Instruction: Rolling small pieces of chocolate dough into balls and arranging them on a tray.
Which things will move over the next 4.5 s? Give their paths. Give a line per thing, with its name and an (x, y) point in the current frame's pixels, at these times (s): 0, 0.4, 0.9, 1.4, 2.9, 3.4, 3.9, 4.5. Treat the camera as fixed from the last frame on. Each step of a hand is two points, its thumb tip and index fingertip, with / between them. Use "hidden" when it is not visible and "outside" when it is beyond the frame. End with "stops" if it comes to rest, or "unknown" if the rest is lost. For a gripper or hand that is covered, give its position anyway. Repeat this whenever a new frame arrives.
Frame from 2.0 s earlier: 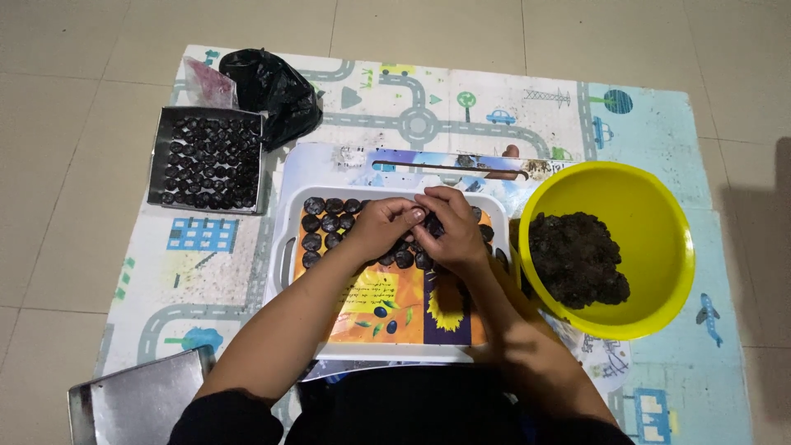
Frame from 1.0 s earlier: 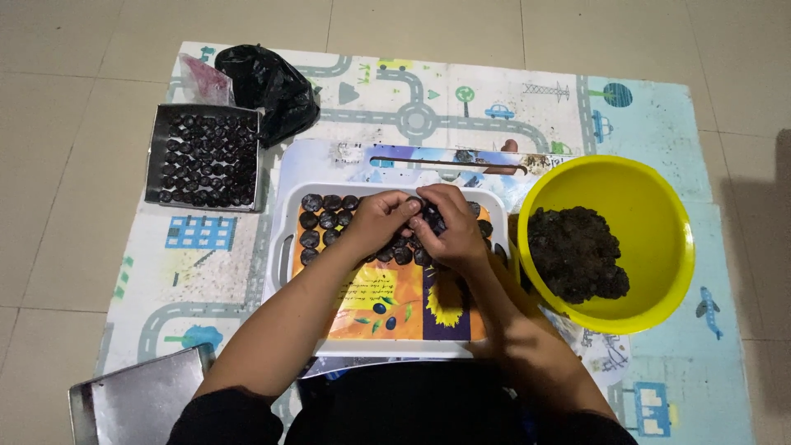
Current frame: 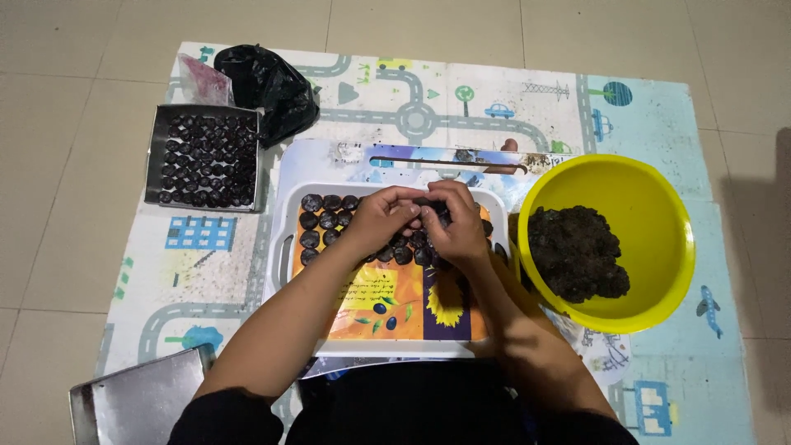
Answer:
left hand: (416, 207)/(421, 193) (414, 204)/(421, 195) (416, 207)/(416, 185) (418, 206)/(417, 185) (415, 210)/(421, 204) (417, 208)/(420, 198) (417, 214)/(419, 201) (419, 222)/(421, 213)
right hand: (424, 209)/(425, 197) (418, 214)/(425, 200) (417, 219)/(414, 204) (418, 215)/(415, 207) (415, 219)/(419, 182) (426, 209)/(421, 195) stops

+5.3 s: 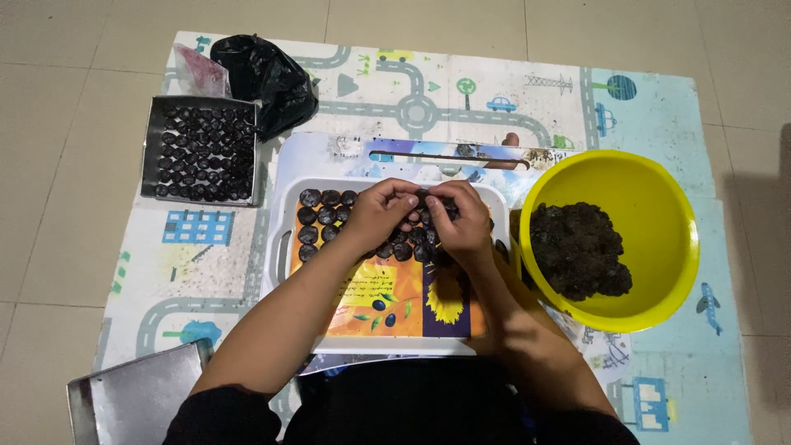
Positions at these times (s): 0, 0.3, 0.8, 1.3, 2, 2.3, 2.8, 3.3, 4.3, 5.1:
right hand: (428, 199)/(430, 191) (428, 201)/(423, 189) (430, 199)/(426, 192) (430, 200)/(429, 193) (428, 202)/(428, 193) (429, 201)/(428, 196) (426, 203)/(426, 200) (419, 210)/(418, 209) (424, 207)/(425, 204) (431, 204)/(424, 213)

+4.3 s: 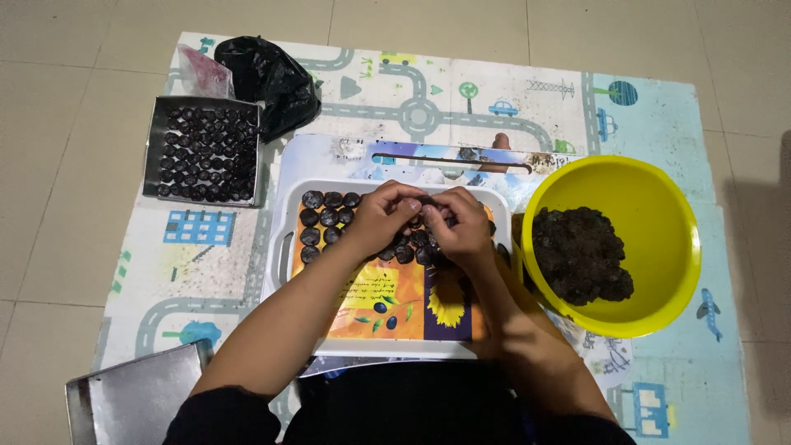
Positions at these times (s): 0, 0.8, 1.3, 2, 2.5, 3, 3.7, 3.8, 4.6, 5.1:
right hand: (426, 208)/(427, 205) (433, 205)/(427, 214) (427, 207)/(426, 212) (427, 209)/(430, 204) (431, 209)/(438, 188) (428, 213)/(434, 199) (434, 204)/(432, 199) (433, 204)/(433, 200) (433, 204)/(433, 196) (433, 208)/(440, 184)

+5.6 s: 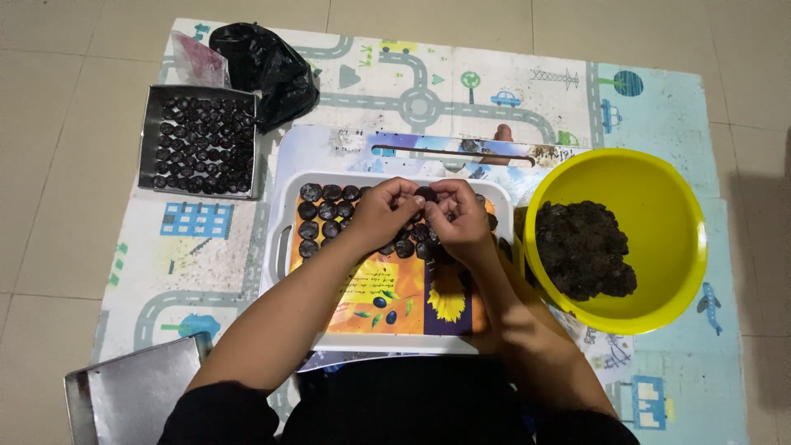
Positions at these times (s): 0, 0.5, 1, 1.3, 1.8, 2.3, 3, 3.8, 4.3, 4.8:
small chocolate dough piece: (425, 194) (424, 194) (426, 195) (425, 195) (444, 187) (451, 290) (469, 280) stops
left hand: (418, 201)/(419, 197) (418, 201)/(419, 197) (419, 196)/(422, 190) (420, 196)/(423, 190) (419, 189)/(409, 163) (419, 191)/(412, 167) (421, 197)/(414, 173) (423, 198)/(416, 175) (420, 198)/(415, 176) (425, 204)/(422, 175)
right hand: (429, 207)/(433, 188) (434, 203)/(434, 188) (432, 200)/(430, 193) (432, 200)/(432, 192) (452, 193)/(444, 176) (464, 294)/(449, 275) (478, 297)/(476, 268) (470, 286)/(465, 269) (469, 296)/(462, 277) (580, 262)/(590, 214)

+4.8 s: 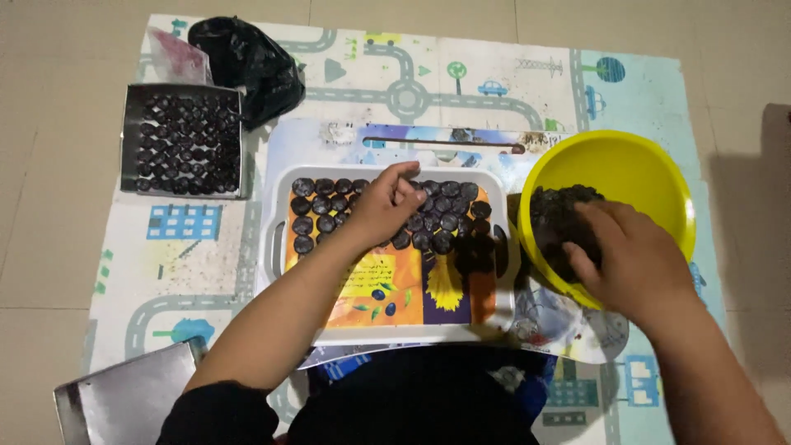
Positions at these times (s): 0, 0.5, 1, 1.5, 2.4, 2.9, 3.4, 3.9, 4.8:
small chocolate dough piece: hidden hidden hidden hidden (583, 245) (565, 235) (455, 265) (431, 200) (431, 206)
left hand: (420, 197)/(417, 168) (421, 206)/(421, 179) (425, 207)/(427, 182) (425, 206)/(428, 182) (426, 208)/(429, 183) (427, 206)/(429, 182) (430, 204)/(430, 182) (419, 199)/(430, 178) (426, 200)/(429, 203)
right hand: (573, 254)/(582, 207) (576, 264)/(575, 218) (579, 250)/(569, 230) (586, 252)/(583, 235) (593, 256)/(589, 247) (583, 249)/(570, 232) (477, 290)/(444, 263) (430, 206)/(430, 181) (425, 210)/(424, 182)

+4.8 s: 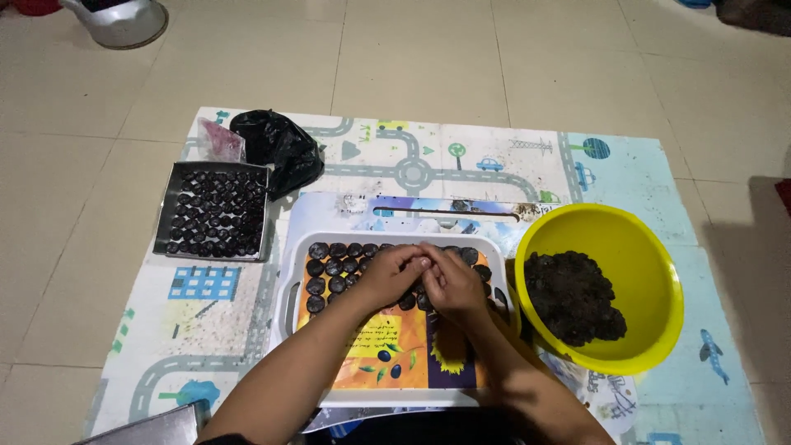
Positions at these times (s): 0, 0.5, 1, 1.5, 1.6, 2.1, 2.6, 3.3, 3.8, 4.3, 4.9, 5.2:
left hand: (426, 262)/(429, 264) (426, 263)/(430, 274) (426, 262)/(428, 276) (421, 271)/(424, 273) (422, 274)/(423, 269) (425, 273)/(418, 279) (418, 266)/(422, 275) (425, 272)/(425, 285) stops
right hand: (426, 270)/(423, 246) (424, 270)/(423, 257) (417, 277)/(420, 264) (418, 277)/(419, 256) (417, 278)/(418, 250) (408, 282)/(413, 258) (408, 279)/(415, 249) (420, 274)/(420, 259) (417, 276)/(415, 259) (418, 275)/(416, 261) (420, 275)/(420, 271) (417, 277)/(416, 261)

